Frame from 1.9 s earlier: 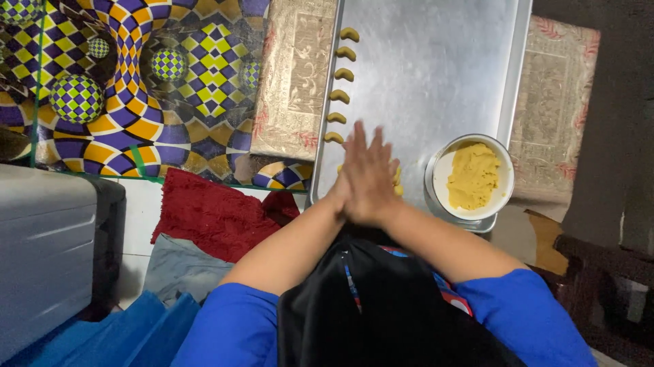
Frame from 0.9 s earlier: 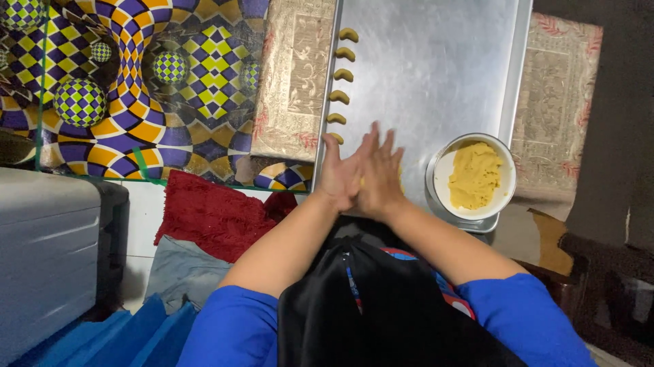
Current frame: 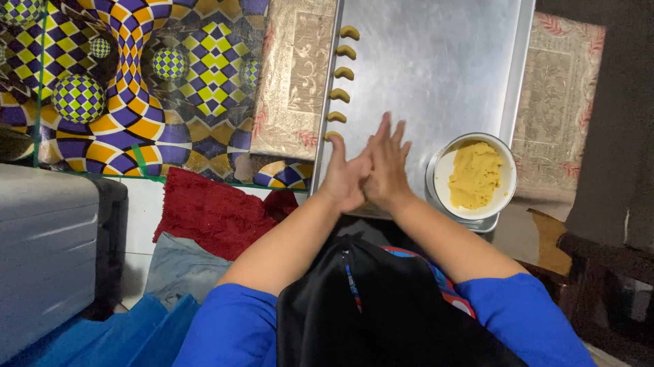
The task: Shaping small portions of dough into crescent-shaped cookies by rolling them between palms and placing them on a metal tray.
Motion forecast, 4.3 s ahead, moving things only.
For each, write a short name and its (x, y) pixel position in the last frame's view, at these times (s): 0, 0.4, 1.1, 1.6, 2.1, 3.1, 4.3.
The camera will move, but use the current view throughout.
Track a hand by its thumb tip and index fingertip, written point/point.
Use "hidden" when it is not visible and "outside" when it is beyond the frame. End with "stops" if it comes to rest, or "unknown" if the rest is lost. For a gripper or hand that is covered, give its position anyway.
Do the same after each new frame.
left hand: (322, 131)/(380, 129) (326, 135)/(378, 136) (337, 139)/(366, 132) (327, 137)/(371, 137) (321, 132)/(366, 129) (315, 140)/(368, 130) (323, 135)/(373, 122)
right hand: (360, 167)/(384, 121) (349, 169)/(377, 127) (327, 211)/(355, 142) (335, 214)/(353, 148) (339, 199)/(358, 142) (355, 165)/(386, 120) (343, 212)/(364, 134)

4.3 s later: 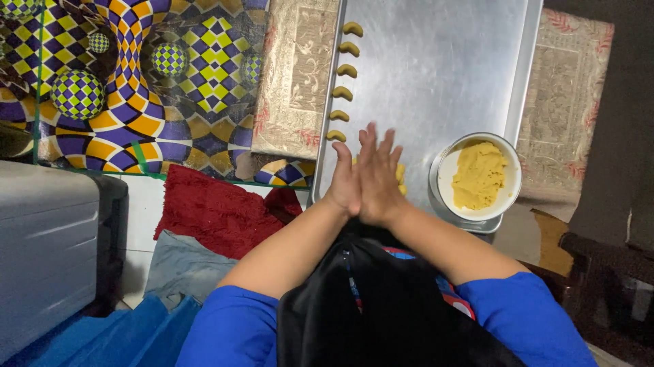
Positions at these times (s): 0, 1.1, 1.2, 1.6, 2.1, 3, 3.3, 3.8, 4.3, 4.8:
small yellow dough piece: hidden hidden hidden (369, 172) (366, 167) (367, 167) (367, 167) (372, 132) (380, 51) (369, 35)
left hand: (328, 135)/(378, 122) (327, 145)/(366, 130) (330, 132)/(379, 118) (332, 137)/(367, 127) (317, 137)/(365, 133) (373, 137)/(377, 138) (357, 132)/(370, 134) (340, 123)/(347, 121) (359, 135)/(351, 121) (367, 142)/(356, 127)
right hand: (347, 213)/(369, 134) (360, 146)/(404, 108) (344, 194)/(374, 132) (358, 156)/(395, 113) (364, 181)/(379, 140) (372, 168)/(366, 162) (366, 170)/(364, 161) (373, 134)/(376, 124) (381, 60)/(383, 50) (370, 46)/(374, 35)

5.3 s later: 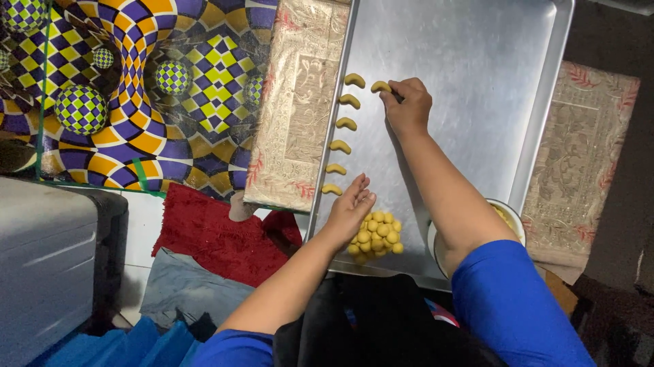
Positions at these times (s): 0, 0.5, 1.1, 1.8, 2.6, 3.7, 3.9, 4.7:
left hand: (373, 197)/(360, 175) (365, 193)/(356, 175) (356, 206)/(351, 192) (366, 207)/(373, 197) (340, 206)/(392, 209) (329, 201)/(383, 197) (361, 217)/(404, 220) (337, 210)/(386, 202)
right hand: (383, 95)/(390, 85) (383, 155)/(390, 143) (381, 230)/(372, 210) (386, 231)/(387, 219) (363, 226)/(379, 181) (341, 262)/(369, 212) (363, 221)/(397, 191) (369, 238)/(400, 185)

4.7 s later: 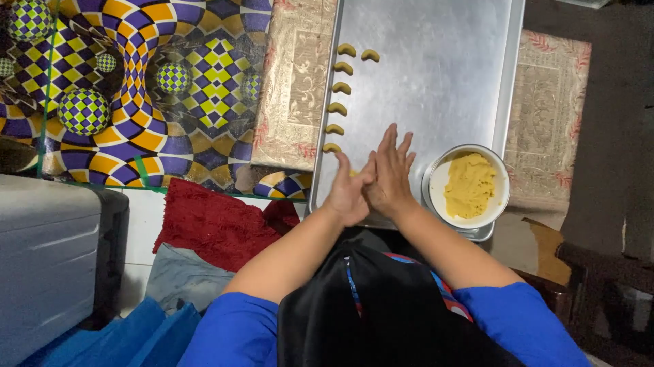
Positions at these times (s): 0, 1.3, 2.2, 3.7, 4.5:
left hand: (329, 148)/(376, 148) (328, 149)/(372, 152) (323, 151)/(375, 150) (338, 156)/(385, 158) (326, 150)/(373, 152)
right hand: (362, 179)/(387, 130) (362, 182)/(378, 144) (357, 184)/(373, 146) (362, 169)/(383, 132) (352, 191)/(369, 148)

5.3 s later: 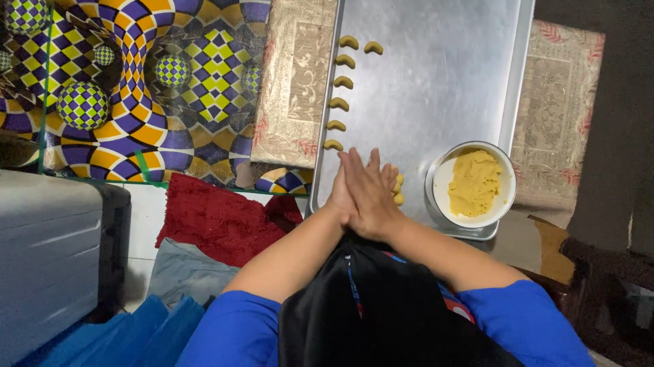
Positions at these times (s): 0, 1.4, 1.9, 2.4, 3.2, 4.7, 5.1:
left hand: (340, 146)/(384, 152) (341, 150)/(384, 148) (338, 142)/(374, 145) (329, 146)/(383, 149) (346, 146)/(384, 145) (332, 153)/(383, 152) (326, 146)/(381, 137)
right hand: (335, 221)/(346, 155) (338, 219)/(353, 157) (339, 214)/(353, 157) (345, 195)/(364, 142) (338, 211)/(353, 151) (354, 203)/(374, 138) (346, 219)/(366, 146)

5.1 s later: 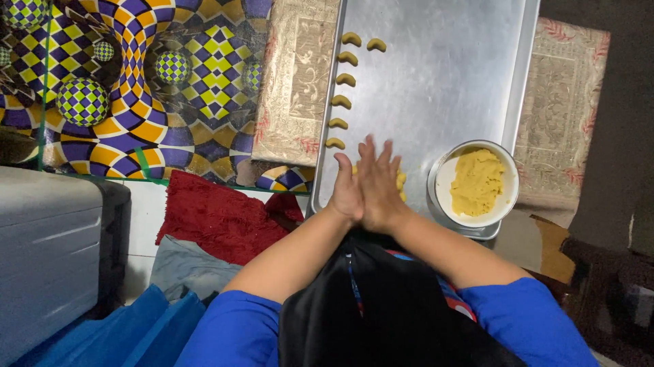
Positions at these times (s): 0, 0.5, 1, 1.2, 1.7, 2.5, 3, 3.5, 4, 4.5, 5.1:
small yellow dough piece: hidden hidden hidden (368, 186) (369, 180) (370, 167) (370, 158) (375, 70) (369, 64) (374, 66) (374, 66)
left hand: (327, 146)/(383, 137) (331, 153)/(377, 144) (337, 153)/(374, 144) (336, 150)/(384, 146) (324, 147)/(373, 147) (364, 148)/(369, 147) (354, 144)/(355, 150) (359, 152)/(368, 155) (354, 150)/(367, 155) (356, 152)/(367, 156) (358, 152)/(360, 148)
right hand: (347, 221)/(368, 146) (360, 164)/(387, 125) (364, 163)/(401, 123) (364, 205)/(382, 135) (395, 157)/(393, 126) (368, 183)/(368, 177) (374, 162)/(374, 152) (378, 75)/(380, 65) (371, 69)/(374, 58) (372, 78)/(382, 54) (380, 183)/(381, 167)

